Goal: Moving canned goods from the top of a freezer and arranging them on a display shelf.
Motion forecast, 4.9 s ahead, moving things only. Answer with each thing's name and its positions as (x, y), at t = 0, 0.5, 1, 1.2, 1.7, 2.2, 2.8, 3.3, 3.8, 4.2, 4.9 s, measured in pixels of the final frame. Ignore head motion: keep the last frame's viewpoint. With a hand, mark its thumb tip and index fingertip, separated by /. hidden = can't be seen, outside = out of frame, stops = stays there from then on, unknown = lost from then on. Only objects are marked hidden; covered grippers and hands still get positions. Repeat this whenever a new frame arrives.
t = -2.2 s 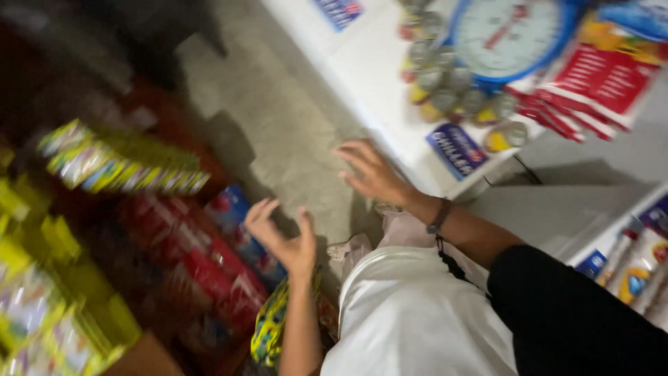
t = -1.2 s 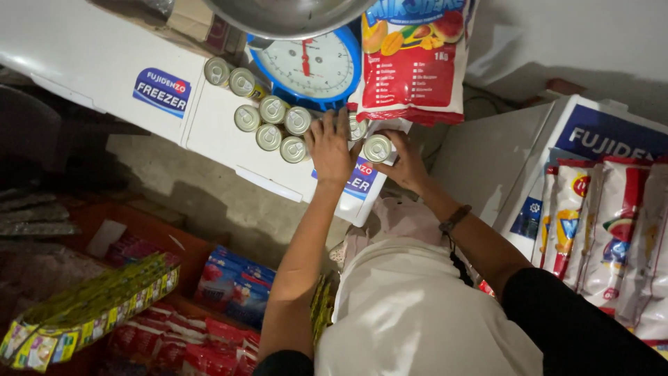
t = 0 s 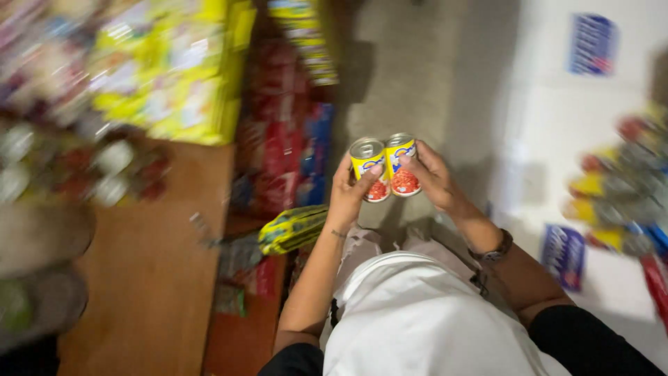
yellow-label pull-tab can: (369, 169) (113, 201) (22, 189) (29, 187) (64, 187) (68, 188) (48, 164) stops
yellow-label pull-tab can: (403, 164) (158, 169) (38, 150) (44, 151) (70, 152) (77, 153) (58, 127) stops
yellow-label pull-tab can: (645, 163) (645, 163) (645, 163) (645, 163) (645, 163) (645, 163) (645, 163) (645, 163) (645, 163) (612, 148) (538, 156)
yellow-label pull-tab can: outside outside outside outside outside outside outside outside outside (655, 174) (589, 183)
left hand: (375, 168)/(370, 148) (165, 197)/(131, 173) (70, 175)/(26, 180) (78, 173)/(22, 188) (125, 187)/(83, 203) (129, 187)/(87, 201) (153, 185)/(89, 210) (345, 190)/(324, 177) (513, 180)/(516, 162) (576, 175)/(575, 137) (517, 172)/(504, 149)
right hand: (404, 158)/(394, 147) (182, 175)/(169, 137) (63, 173)/(41, 130) (68, 174)/(45, 128) (124, 175)/(100, 132) (128, 174)/(110, 133) (150, 174)/(134, 128) (341, 174)/(343, 145) (545, 187)/(574, 175) (581, 186)/(639, 176) (537, 192)/(565, 176)

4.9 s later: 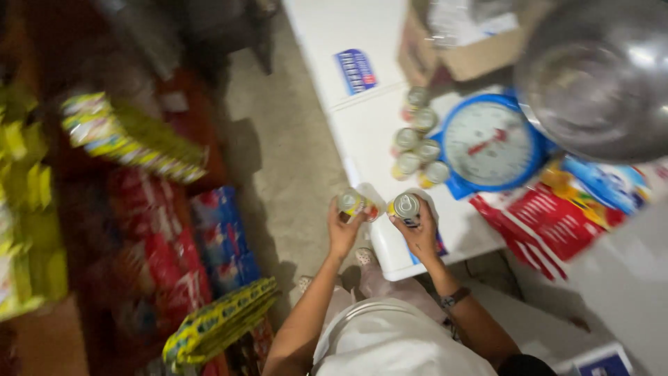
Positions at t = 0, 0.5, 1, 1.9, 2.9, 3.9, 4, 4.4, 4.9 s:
yellow-label pull-tab can: (356, 206) (133, 316) outside outside hidden hidden hidden hidden outside
yellow-label pull-tab can: (406, 209) (229, 276) outside outside hidden hidden hidden hidden outside
yellow-label pull-tab can: (406, 166) (406, 166) (406, 166) (406, 166) (406, 166) (370, 176) (357, 183) (253, 215) outside
yellow-label pull-tab can: (433, 174) (433, 174) (433, 174) (433, 174) (433, 174) (414, 185) (406, 190) (306, 194) (101, 292)
left hand: (366, 212)/(349, 196) (159, 306)/(135, 303) outside outside (236, 253)/(212, 241) (379, 184)/(368, 168) (363, 187)/(355, 172) (253, 211)/(255, 198) (50, 345)/(24, 338)
right hand: (393, 218)/(407, 196) (247, 279)/(240, 250) outside/(54, 345) (42, 374)/(9, 346) (296, 235)/(302, 211) (403, 189)/(419, 173) (404, 189)/(407, 177) (324, 185)/(305, 183) (125, 285)/(123, 262)

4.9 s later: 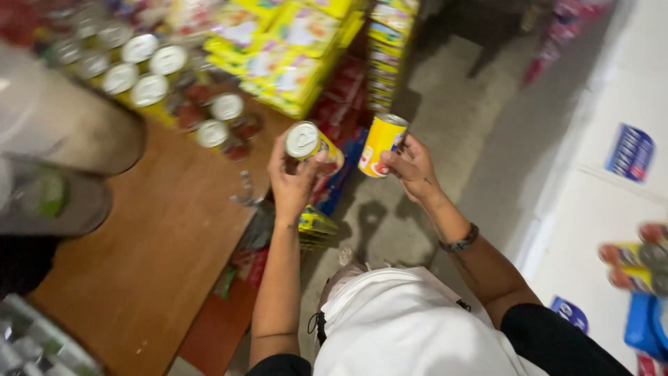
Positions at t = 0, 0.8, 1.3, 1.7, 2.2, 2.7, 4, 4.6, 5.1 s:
yellow-label pull-tab can: (313, 147) (160, 144) (168, 151) (170, 145) (171, 146) (174, 145) hidden hidden hidden
yellow-label pull-tab can: (382, 145) (193, 107) (195, 114) (191, 114) (195, 116) (203, 114) hidden hidden hidden
yellow-label pull-tab can: (653, 226) (653, 226) (653, 226) (653, 226) (653, 226) (653, 226) (653, 226) (629, 217) (599, 216)
yellow-label pull-tab can: (667, 250) (667, 250) (667, 250) (667, 250) (667, 250) (667, 250) (667, 250) (649, 241) (641, 240)
left hand: (323, 153)/(304, 131) (203, 143)/(157, 138) (211, 166)/(176, 164) (214, 165)/(173, 159) (216, 163)/(173, 160) (219, 161)/(177, 158) (493, 222)/(496, 204) (590, 231)/(613, 199) (579, 232)/(590, 208)
right hand: (387, 154)/(383, 134) (209, 135)/(212, 90) (218, 149)/(217, 105) (217, 149)/(217, 108) (223, 150)/(223, 108) (230, 148)/(231, 108) (519, 222)/(552, 215) (596, 242)/(646, 250) (591, 235)/(624, 234)

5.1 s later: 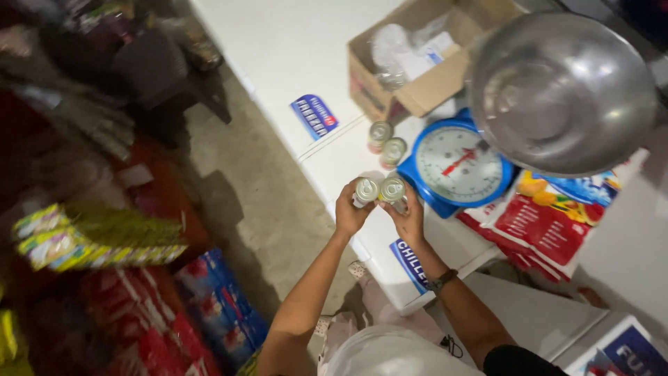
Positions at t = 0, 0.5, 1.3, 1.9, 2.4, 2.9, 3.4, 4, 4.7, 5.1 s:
yellow-label pull-tab can: (365, 192) (202, 308) outside outside outside stops
yellow-label pull-tab can: (394, 192) (237, 278) outside outside outside stops
yellow-label pull-tab can: (379, 136) (379, 136) (379, 136) (379, 136) (379, 136) (379, 136) (377, 151) (329, 197) outside outside
yellow-label pull-tab can: (392, 153) (392, 153) (392, 153) (392, 153) (392, 153) (392, 153) (391, 170) (350, 208) outside outside
left hand: (376, 202)/(363, 180) (235, 296)/(203, 284) outside outside outside (323, 231)/(314, 212) (378, 176)/(384, 143) (339, 209)/(325, 183) outside outside
right hand: (379, 203)/(394, 180) (255, 278)/(249, 245) outside outside (202, 365)/(178, 345) (361, 220)/(380, 199) (376, 185)/(401, 164) (346, 216)/(353, 189) outside outside

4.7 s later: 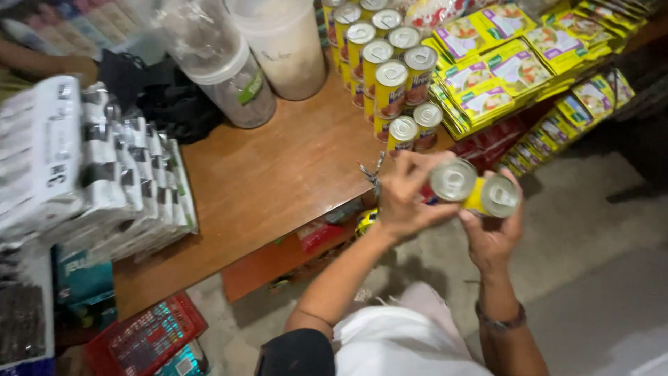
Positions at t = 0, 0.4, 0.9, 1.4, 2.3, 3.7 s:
yellow-label pull-tab can: (449, 182) (383, 128) (376, 129) (378, 134) (367, 139) hidden
yellow-label pull-tab can: (491, 195) (472, 132) (405, 111) (408, 117) (402, 123) hidden
left hand: (458, 201)/(447, 155) (401, 141)/(377, 107) (388, 138)/(360, 111) (381, 160)/(357, 132) (392, 194)/(356, 176) (467, 319)/(472, 311)
right hand: (467, 208)/(505, 173) (456, 150)/(480, 121) (395, 132)/(412, 95) (395, 155)/(419, 126) (403, 194)/(424, 166) (443, 264)/(436, 256)

